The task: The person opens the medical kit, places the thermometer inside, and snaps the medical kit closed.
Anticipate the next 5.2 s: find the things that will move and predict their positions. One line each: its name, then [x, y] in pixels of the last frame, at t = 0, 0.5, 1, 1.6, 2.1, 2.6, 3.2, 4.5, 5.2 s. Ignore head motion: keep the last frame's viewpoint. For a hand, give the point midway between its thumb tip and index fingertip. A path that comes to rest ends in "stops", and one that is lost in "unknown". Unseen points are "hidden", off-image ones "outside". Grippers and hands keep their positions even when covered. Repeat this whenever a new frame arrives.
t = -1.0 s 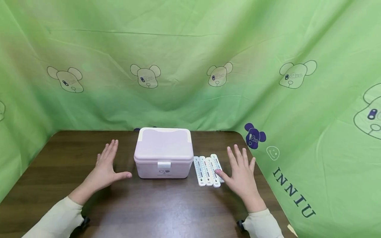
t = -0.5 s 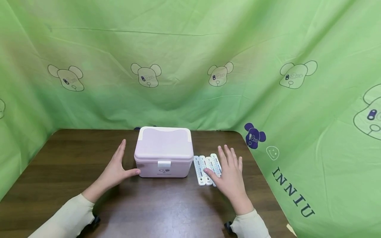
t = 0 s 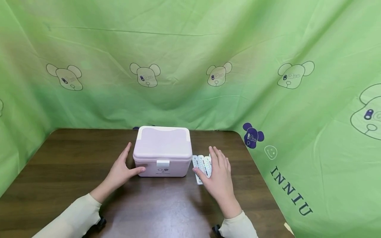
left hand: [147, 154] [150, 155] [153, 155] [155, 156] stops
right hand: [213, 158] [201, 159] [185, 165] [172, 165] [175, 162] [176, 161] [176, 162] [176, 169] [178, 173]

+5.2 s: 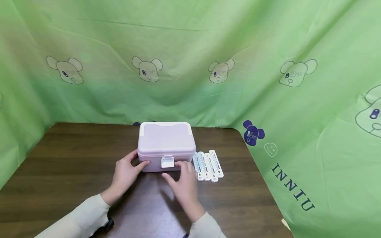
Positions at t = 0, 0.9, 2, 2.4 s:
left hand: [156, 155] [154, 148] [152, 142] [153, 126]
right hand: [179, 169] [205, 150] [205, 145] [207, 130]

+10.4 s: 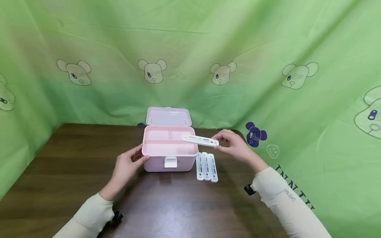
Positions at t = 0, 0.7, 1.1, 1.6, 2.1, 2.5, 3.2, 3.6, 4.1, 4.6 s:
thermometer in white case: [200, 140] [181, 147] [173, 149] [168, 150] [165, 151] stops
right hand: [223, 145] [203, 144] [196, 148] [192, 150] [188, 150] [187, 151] [187, 153] [187, 149] [200, 141] [220, 153]

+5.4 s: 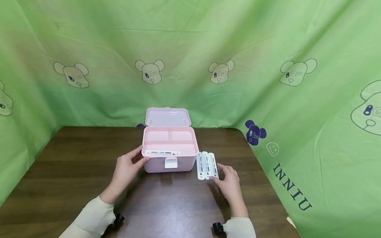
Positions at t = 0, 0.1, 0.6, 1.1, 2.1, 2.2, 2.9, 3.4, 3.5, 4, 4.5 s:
thermometer in white case: [213, 166] [213, 166] [213, 166] [214, 166] [216, 153] [215, 150] [201, 141] [193, 139] [192, 140] [188, 143] [185, 145]
right hand: [224, 171] [224, 172] [224, 174] [227, 176] [236, 162] [236, 159] [224, 141] [215, 137] [213, 137] [210, 140] [207, 144]

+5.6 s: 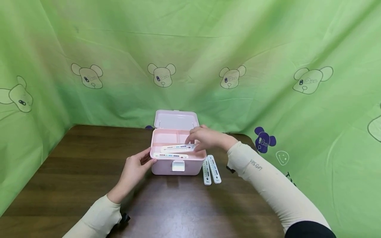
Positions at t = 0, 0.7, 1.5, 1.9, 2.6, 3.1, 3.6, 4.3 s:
thermometer in white case: [178, 148] [172, 149] stops
right hand: [201, 148] [195, 150] [195, 150] [196, 149] [213, 148] [225, 154] [228, 164] [229, 170]

